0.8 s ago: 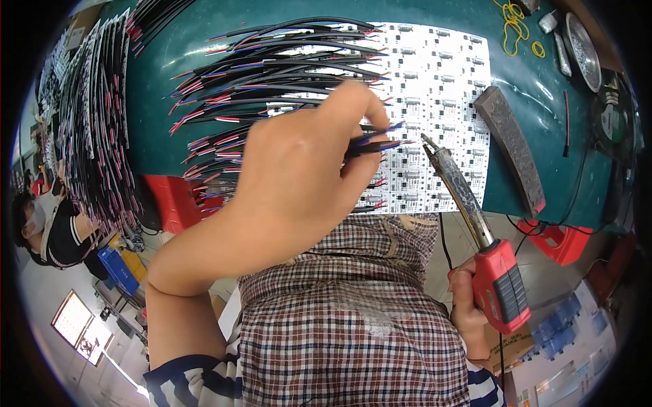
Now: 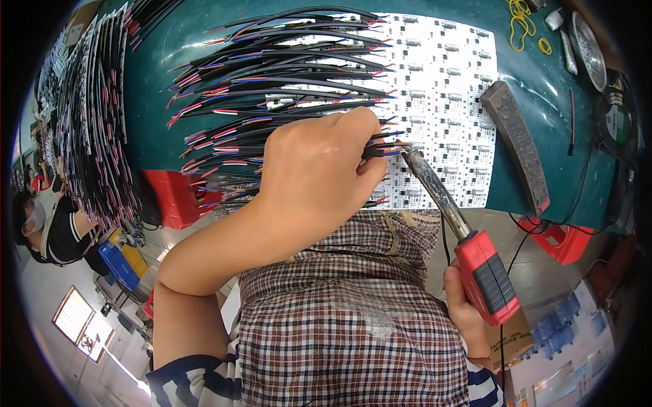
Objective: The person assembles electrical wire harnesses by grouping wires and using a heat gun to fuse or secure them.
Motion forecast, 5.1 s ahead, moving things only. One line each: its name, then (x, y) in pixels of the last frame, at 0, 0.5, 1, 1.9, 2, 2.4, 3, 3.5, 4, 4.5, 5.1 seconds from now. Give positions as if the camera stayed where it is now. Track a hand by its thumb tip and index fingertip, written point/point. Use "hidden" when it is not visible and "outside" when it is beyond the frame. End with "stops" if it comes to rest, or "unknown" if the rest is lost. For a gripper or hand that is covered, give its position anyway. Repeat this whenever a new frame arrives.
red-handled soldering gun: (468, 239) (476, 245) (467, 242) (488, 249) (488, 250) (467, 245) (461, 238) (467, 244) (464, 244) (486, 248) (472, 251)
small bunch of black cables: (375, 149) (380, 148) (377, 140) (351, 109) (351, 124) (372, 161) (379, 159) (376, 145) (381, 145) (372, 125) (367, 173)
left hand: (379, 146)/(364, 146) (379, 143)/(369, 138) (376, 144)/(371, 134) (356, 95)/(350, 84) (361, 99)/(364, 86) (382, 160)/(372, 155) (380, 156)/(371, 150) (374, 147)/(370, 141) (374, 149)/(368, 145) (381, 137)/(372, 132) (377, 169)/(367, 166)

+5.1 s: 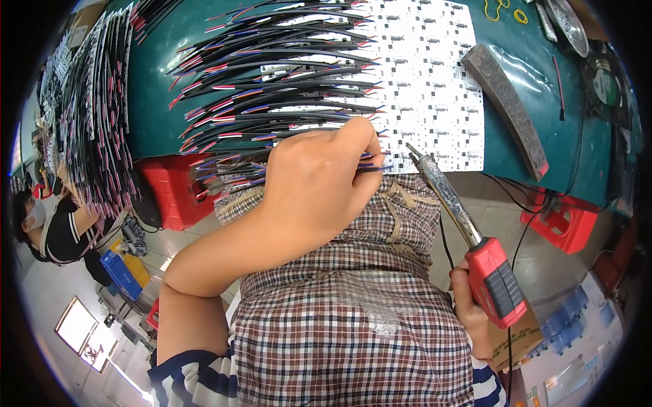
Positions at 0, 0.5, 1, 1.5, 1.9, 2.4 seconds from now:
red-handled soldering gun: (477, 244) (462, 237) (475, 245) (464, 240) (483, 249) (526, 205)
small bunch of black cables: (365, 165) (370, 165) (378, 165) (376, 154) (378, 157) hidden
left hand: (374, 160)/(364, 157) (376, 160)/(369, 159) (375, 160)/(372, 159) (374, 154)/(371, 153) (374, 155)/(368, 156) (367, 154)/(368, 142)
right hand: (446, 275)/(456, 263) (440, 273)/(450, 263) (443, 277)/(455, 267) (441, 275)/(452, 266) (447, 277)/(456, 267) (498, 237)/(502, 232)

